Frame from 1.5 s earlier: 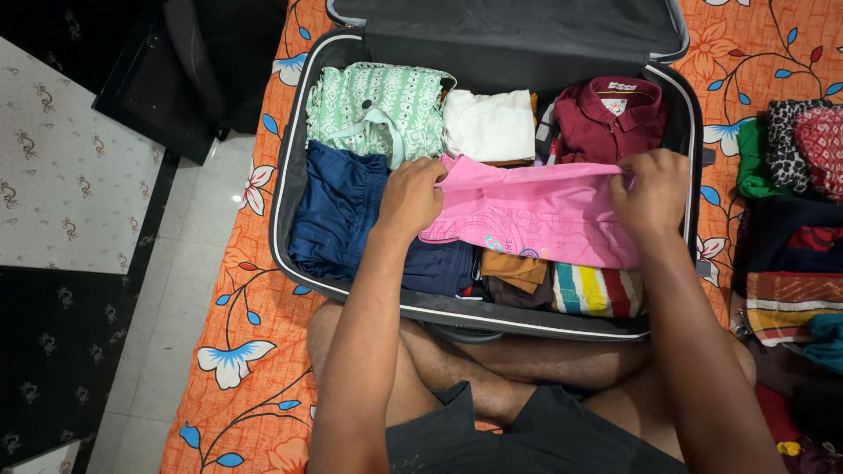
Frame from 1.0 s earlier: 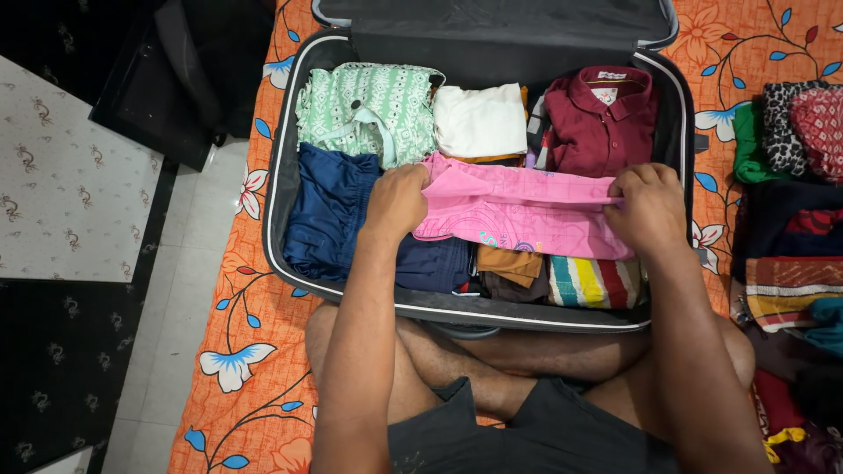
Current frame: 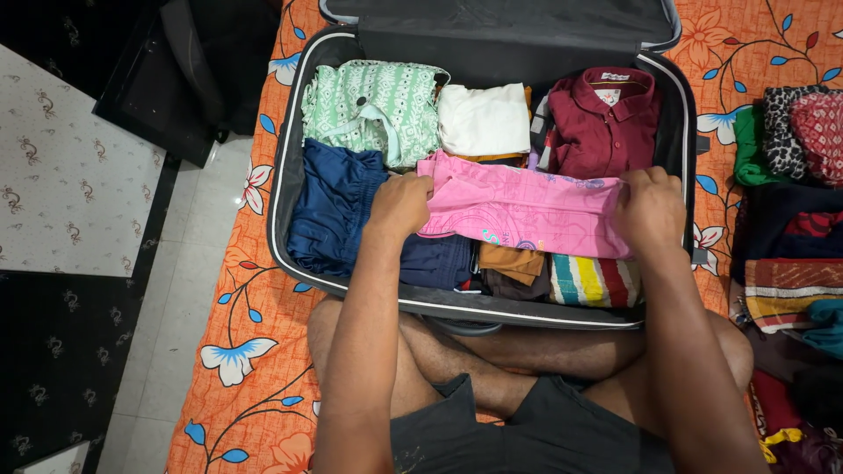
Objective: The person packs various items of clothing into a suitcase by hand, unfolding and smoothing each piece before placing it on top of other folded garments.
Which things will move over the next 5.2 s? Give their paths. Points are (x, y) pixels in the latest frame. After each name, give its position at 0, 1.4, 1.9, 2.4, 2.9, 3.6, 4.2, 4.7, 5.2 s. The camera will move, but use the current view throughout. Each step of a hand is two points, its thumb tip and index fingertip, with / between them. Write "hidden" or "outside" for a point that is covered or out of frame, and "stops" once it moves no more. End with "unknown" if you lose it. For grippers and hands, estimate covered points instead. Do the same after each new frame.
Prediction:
pink printed polo shirt: (522, 207) (523, 208) (524, 209) (525, 209) (525, 210) (526, 210) (524, 210) (543, 207) (552, 211)
left hand: (418, 198)/(426, 193) (446, 195)/(448, 189) (462, 204)/(465, 183) (466, 209)/(463, 191) (464, 209)/(467, 198) (445, 208)/(453, 195) (445, 196)/(453, 197) (435, 190)/(444, 189) (428, 186)/(431, 184)
right hand: (624, 188)/(624, 177) (604, 193)/(610, 181) (603, 194)/(610, 181) (604, 195)/(611, 182) (603, 194)/(611, 181) (603, 196)/(611, 182) (551, 209)/(558, 183) (484, 208)/(492, 207) (485, 206)/(493, 192)

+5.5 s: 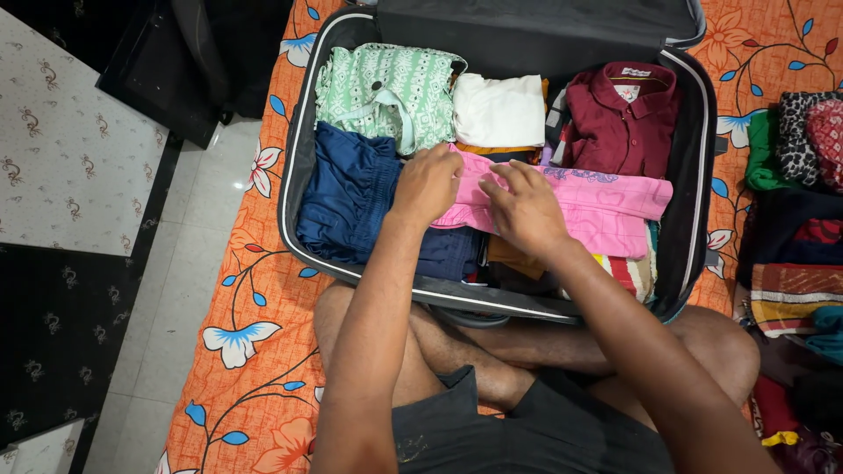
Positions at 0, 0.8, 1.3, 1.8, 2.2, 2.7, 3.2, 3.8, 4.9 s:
pink printed polo shirt: (564, 203) (547, 205) (536, 204) (534, 205) (536, 204) stops
left hand: (455, 178)/(455, 175) (468, 190)/(468, 175) (427, 162)/(422, 156) (450, 164)/(439, 167) (436, 154)/(426, 155) (446, 157)/(431, 143) (498, 201)/(490, 157) (501, 206)/(480, 150) (457, 133)/(437, 114)
right hand: (493, 205)/(484, 182) (654, 199)/(657, 187) (600, 219)/(606, 200) (588, 212)/(601, 207) (592, 211)/(603, 206) (626, 198)/(649, 164) (627, 199)/(639, 177) (627, 192)/(661, 160) (615, 199)/(654, 152)

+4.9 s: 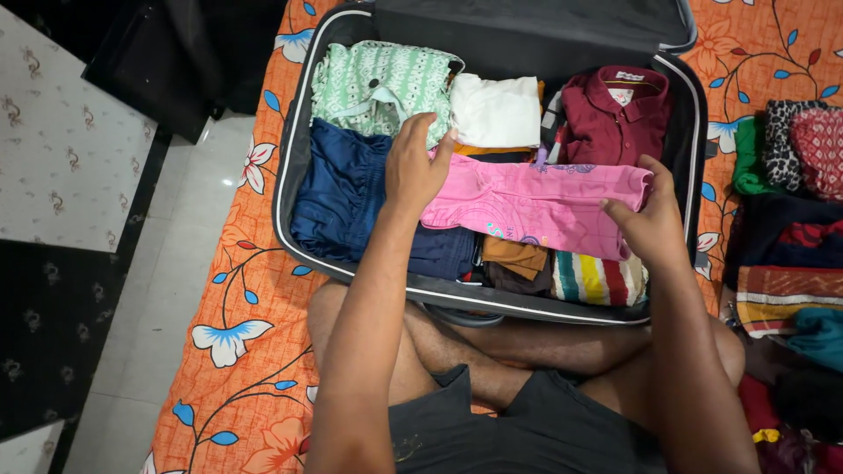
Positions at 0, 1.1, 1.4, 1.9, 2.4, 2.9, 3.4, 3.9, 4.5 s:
pink printed polo shirt: (533, 203) (492, 183) (501, 180) (487, 183) (481, 154) (506, 161) (485, 172) (535, 150) (510, 126)
left hand: (452, 133)/(433, 114) (436, 116)/(418, 103) (433, 114)/(417, 102) (434, 116)/(417, 107) (427, 113)/(414, 108) (475, 138)/(483, 139) (461, 146)/(445, 141) (452, 128)/(433, 129) (451, 134)/(432, 128)
right hand: (604, 202)/(642, 157) (449, 164)/(465, 145) (453, 181)/(451, 164) (442, 225)/(439, 178) (492, 164)/(487, 160) (553, 139)/(529, 124) (501, 165)/(502, 146) (557, 143)/(566, 121) (528, 123)/(532, 106)

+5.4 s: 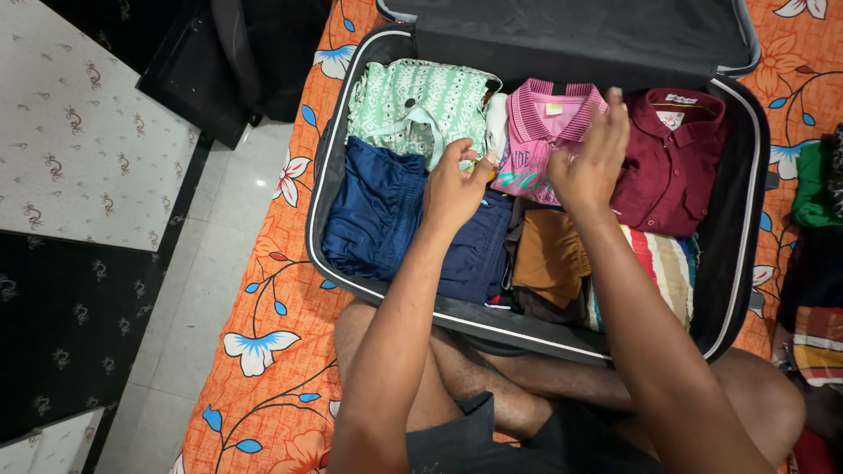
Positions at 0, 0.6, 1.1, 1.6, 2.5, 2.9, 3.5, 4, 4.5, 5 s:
orange and yellow patterned towel: (819, 345) (819, 345) (819, 345) outside outside (621, 314) (601, 314) (500, 250) (560, 243) (551, 229)
left hand: (493, 157)/(468, 140) (496, 165)/(471, 146) (497, 181)/(481, 159) (495, 180)/(487, 159) (499, 179)/(492, 161) (504, 190)/(499, 165) (508, 192)/(507, 180) (431, 144)/(433, 149) (426, 143)/(431, 146) (436, 154)/(427, 149)
right hand: (568, 147)/(597, 103) (508, 169)/(527, 128) (593, 280)/(599, 242) outside outside (638, 217)/(626, 219) (515, 262)/(535, 236) (506, 336)/(510, 296) (711, 221)/(711, 225) (677, 196)/(676, 195)

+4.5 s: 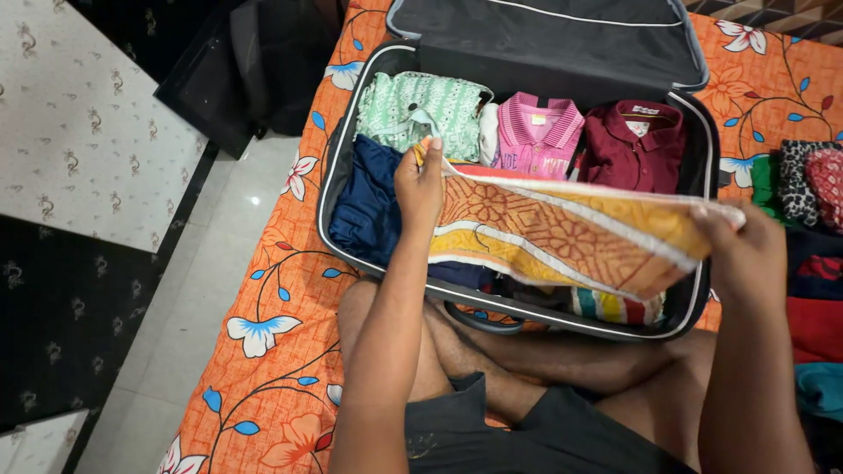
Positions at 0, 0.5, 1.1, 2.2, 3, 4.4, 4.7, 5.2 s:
left hand: (437, 144)/(441, 148) (445, 155)/(436, 151) (438, 200)/(437, 193) (443, 209)/(435, 192) (447, 216)/(438, 205) (443, 235)/(448, 227) (445, 242)/(451, 234) (452, 240)/(457, 234)
right hand: (697, 214)/(697, 218) (665, 196)/(665, 196) (671, 226)/(663, 218) (637, 243)/(635, 229) (651, 223)/(664, 218) (633, 263)/(636, 252) (646, 250)/(647, 237) (629, 267)/(631, 263)

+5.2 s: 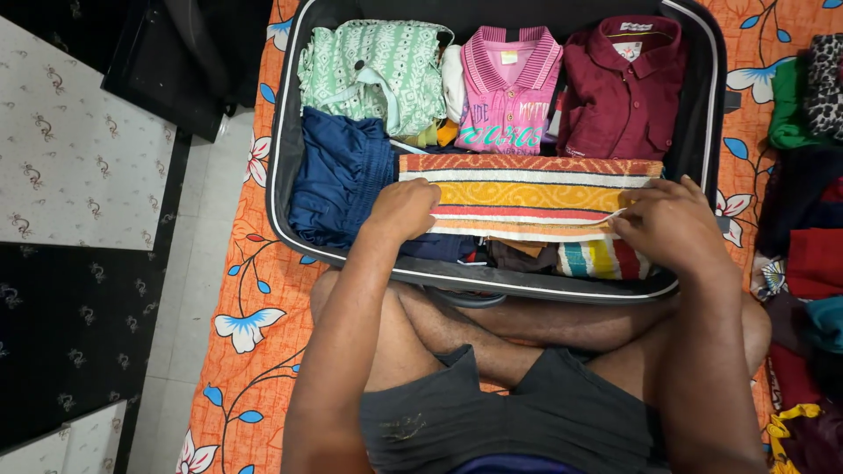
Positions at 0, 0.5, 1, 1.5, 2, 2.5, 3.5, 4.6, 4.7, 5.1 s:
orange and yellow patterned towel: (527, 196) (528, 196) (526, 202) (528, 197) (533, 181) (552, 206) (513, 208) (519, 217) (518, 214) (538, 211)
left hand: (425, 215)/(431, 207) (420, 214)/(423, 211) (423, 249)/(415, 219) (414, 217)/(418, 212) (422, 219)/(425, 212) (428, 171)/(417, 165) (432, 198)/(418, 179) (566, 195)/(566, 165) (574, 192)/(574, 162) (562, 182)/(549, 177)
right hand: (619, 224)/(623, 217) (640, 210)/(635, 200) (618, 251)/(620, 229) (630, 221)/(630, 203) (670, 175)/(679, 177) (711, 172)/(727, 162) (596, 198)/(612, 158) (595, 203)/(608, 185) (594, 204)/(608, 184) (595, 204)/(603, 193)

